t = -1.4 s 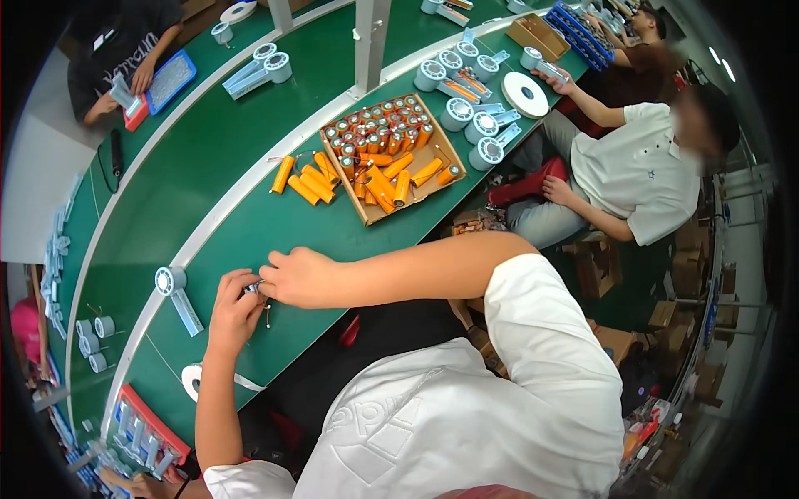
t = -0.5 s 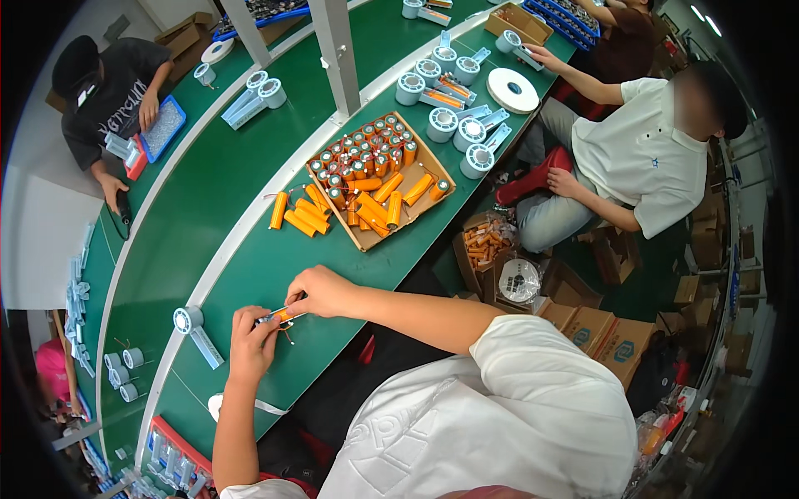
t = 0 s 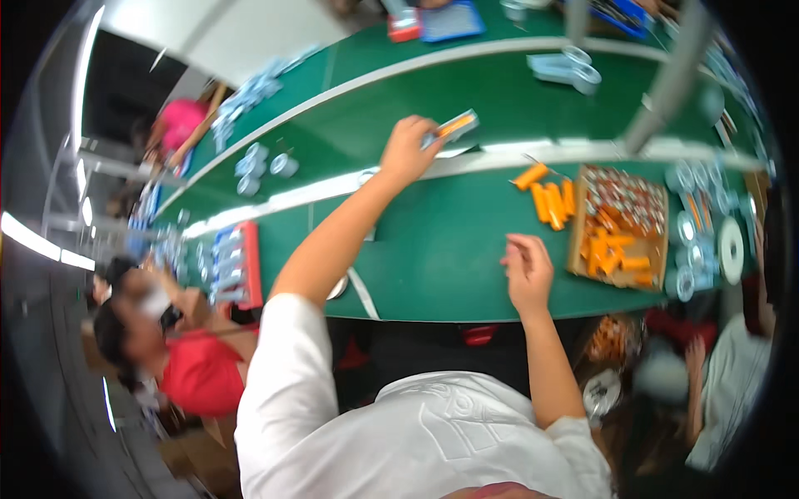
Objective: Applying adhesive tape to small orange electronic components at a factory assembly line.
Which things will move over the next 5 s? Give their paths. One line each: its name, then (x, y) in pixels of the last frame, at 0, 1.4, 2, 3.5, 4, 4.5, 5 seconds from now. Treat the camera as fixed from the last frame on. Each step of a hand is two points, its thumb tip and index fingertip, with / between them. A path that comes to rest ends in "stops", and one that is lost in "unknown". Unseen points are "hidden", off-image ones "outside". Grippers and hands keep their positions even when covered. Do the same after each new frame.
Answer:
light blue handheld fan housing with orange battery: (443, 132) (482, 118) stops
light blue handheld fan housing: hidden hidden (311, 109) (405, 223) stops
light blue handheld fan housing: hidden hidden (312, 94) (425, 204) (430, 197) stops
orange cylindrical battery with wire: (531, 176) (531, 176) (531, 176) (531, 176) (531, 176) (525, 179) (425, 277)
left hand: (440, 143)/(438, 135) (353, 124)/(332, 104) (314, 124)/(307, 102) (395, 236)/(414, 215) (382, 285)/(368, 265) (349, 297)/(339, 276) (396, 306)/(413, 287)
right hand: (509, 250)/(509, 239) (484, 268)/(488, 274) (483, 254)/(487, 261) (488, 244)/(490, 253) (491, 260)/(492, 258) (537, 179)/(522, 156) (430, 280)/(432, 264)

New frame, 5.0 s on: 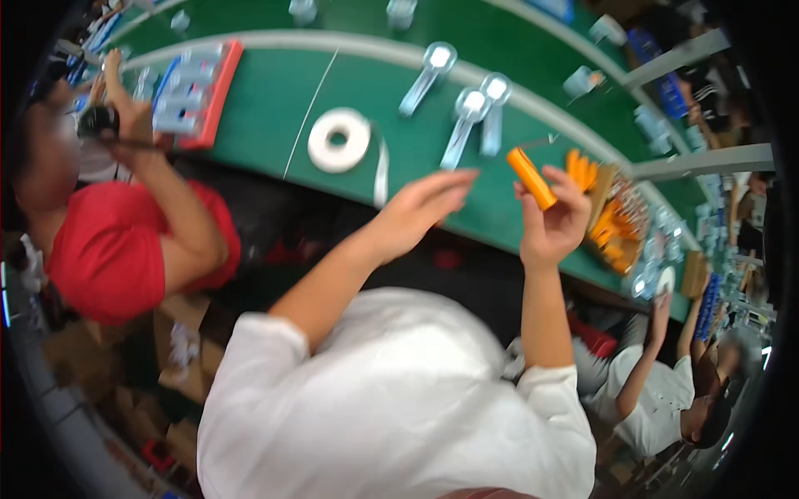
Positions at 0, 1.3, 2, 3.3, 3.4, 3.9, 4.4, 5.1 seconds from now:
roll of white adhesive tape: (338, 140) (338, 140) (352, 146) (415, 178) (421, 182) (415, 185) (430, 185) (349, 135)
orange cylindrical battery with wire: (532, 178) (458, 216) (439, 196) (460, 188) (466, 183) (462, 198) (479, 168) (541, 193)
left hand: (456, 196)/(472, 184) (449, 237)/(463, 213) (350, 183)/(352, 154) (415, 223)/(415, 189) (417, 225)/(418, 188) (393, 218)/(412, 191) (438, 230)/(430, 199) (355, 165)/(335, 142)
right hand: (518, 185)/(546, 170) (459, 241)/(462, 220) (436, 207)/(450, 169) (454, 205)/(461, 167) (458, 191)/(467, 157) (460, 204)/(459, 170) (465, 176)/(494, 154) (550, 196)/(559, 177)

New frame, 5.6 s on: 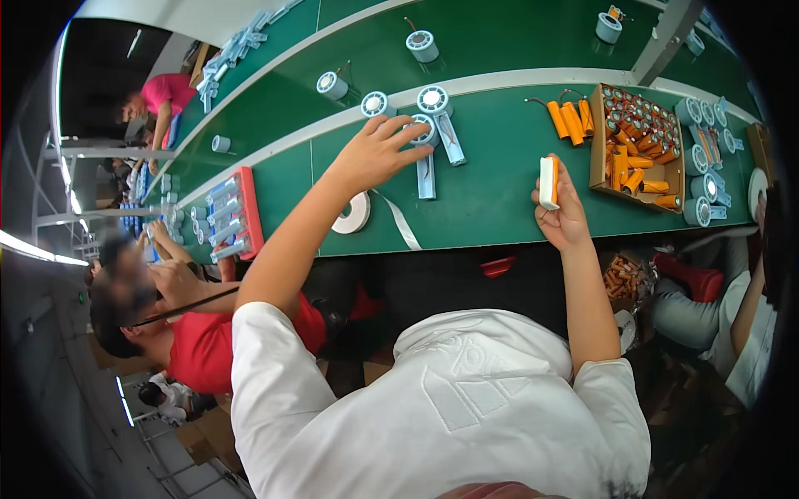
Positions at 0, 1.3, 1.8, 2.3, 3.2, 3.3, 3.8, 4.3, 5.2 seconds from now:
light blue handheld fan housing: (424, 152) (467, 200) (472, 204) (459, 197) (466, 202) (467, 199) (466, 191) (456, 198) (479, 51)
orange cylindrical battery with wire: (549, 182) (533, 178) (506, 207) (499, 207) (488, 205) (491, 201) (485, 196) (488, 199) (499, 59)
left hand: (402, 152)/(422, 145) (450, 209)/(453, 204) (467, 206)/(466, 204) (464, 206)/(467, 202) (464, 205)/(474, 199) (464, 206)/(474, 200) (463, 202)/(475, 200) (451, 222)/(451, 196) (440, 262)/(439, 256)
right hand: (554, 181)/(547, 152) (530, 191)/(542, 165) (515, 215)/(513, 200) (500, 209)/(476, 194) (506, 203)/(501, 185) (499, 208)/(496, 194) (490, 202)/(492, 196) (496, 209)/(497, 191) (599, 179)/(582, 219)

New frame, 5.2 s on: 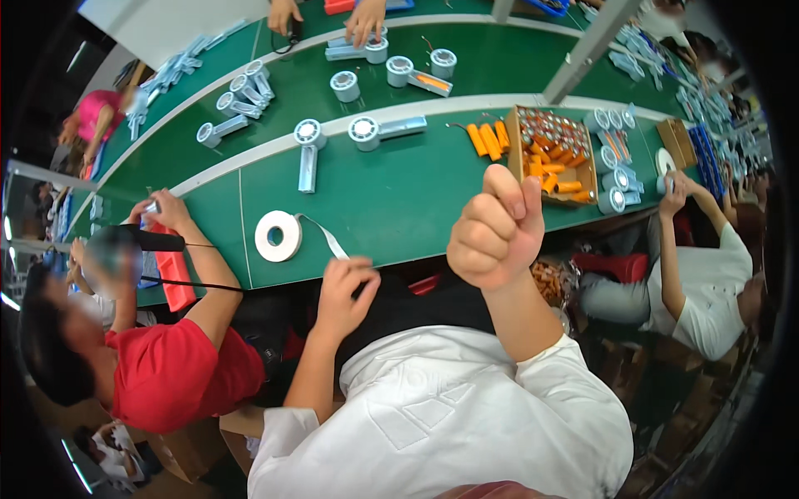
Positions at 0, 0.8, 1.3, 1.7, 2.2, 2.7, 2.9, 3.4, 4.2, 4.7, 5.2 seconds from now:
light blue handheld fan housing: (382, 130) (387, 199) (371, 202) stops
roll of white adhesive tape: (278, 236) (278, 236) (278, 236) (278, 236) (278, 236) (278, 236) (278, 236) (279, 242) (297, 240) (337, 250) (335, 247)
orange cylindrical battery with wire: (476, 140) hidden hidden (430, 221) (399, 255) (396, 266) (396, 270) (386, 240) (378, 261) (367, 240) (359, 217)
left hand: (376, 282)/(375, 276) (376, 208)/(385, 189) (397, 285)/(400, 276) (419, 241)/(417, 213) (405, 269)/(395, 246) (399, 279)/(390, 253) (392, 283)/(383, 256) (298, 259)/(283, 248) (327, 263)/(305, 252) (354, 276)/(339, 260) (365, 270)/(346, 249)
right hand: (530, 174)/(518, 207) (477, 134)/(478, 126) (463, 134)/(464, 132) (435, 197)/(423, 186) (413, 242)/(394, 219) (409, 284)/(394, 256) (408, 284)/(396, 253) (385, 244)/(378, 212) (374, 273)/(365, 244) (366, 247)/(352, 218) (350, 240)/(361, 194)

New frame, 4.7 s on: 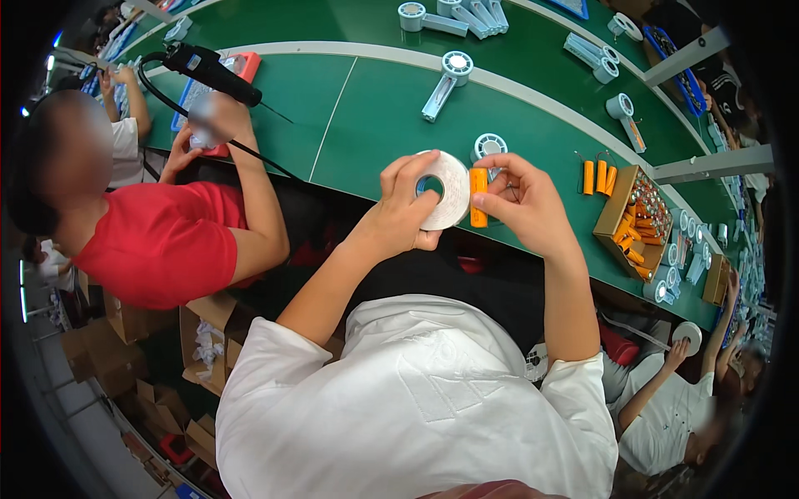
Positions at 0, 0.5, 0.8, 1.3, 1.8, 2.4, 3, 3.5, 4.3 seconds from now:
light blue handheld fan housing: (492, 157) (492, 157) (492, 157) (492, 157) (489, 179) (498, 177) (498, 180) (493, 181) (493, 186)
roll of white adhesive tape: (436, 190) (440, 186) (440, 189) (371, 150) stops
orange cylindrical battery with wire: (478, 197) (489, 173) (479, 170) (564, 171) (548, 211) (542, 213) hidden hidden (510, 193)
left hand: (433, 223)/(431, 200) (451, 223)/(445, 193) (452, 223)/(448, 199) (395, 175)/(375, 142) (476, 173)/(482, 169) (484, 177)/(486, 177) (491, 182)/(496, 181) (485, 184)/(494, 183) (493, 184)/(503, 178)
right hand: (477, 204)/(477, 169) (471, 189)/(509, 154) (462, 181)/(501, 166) (581, 174)/(579, 170) (565, 215)/(562, 207) (537, 217)/(568, 214) (522, 201)/(515, 177) (514, 201)/(506, 179) (515, 196)/(522, 179)

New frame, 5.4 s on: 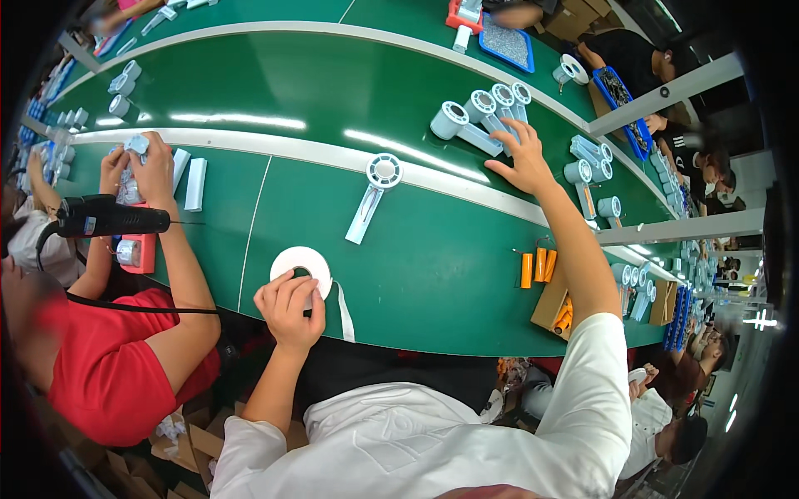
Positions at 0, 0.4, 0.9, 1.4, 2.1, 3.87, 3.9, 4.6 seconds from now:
light blue handheld fan housing: (376, 192) (376, 192) (376, 192) (376, 192) (368, 181) (339, 249) stops
bunch of light blue fan housings: (484, 115) (490, 118) (497, 152) (466, 232) (451, 228) (399, 236) stops
orange cylindrical battery with wire: (527, 269) (527, 269) (527, 269) (527, 269) (527, 269) (437, 374) (437, 375) (422, 351)
left hand: (314, 292)/(315, 282) (313, 292)/(315, 282) (315, 289)/(316, 280) (312, 279)/(314, 271) (389, 247)/(384, 197) (441, 382)/(455, 358) (441, 384)/(456, 361) (309, 317)/(307, 294)
right hand: (486, 162)/(488, 131) (486, 155)/(493, 135) (488, 178)/(501, 164) (398, 234)/(424, 220) (426, 222)/(451, 208) (444, 400)/(454, 378) (442, 398)/(452, 379) (425, 362)/(432, 327)

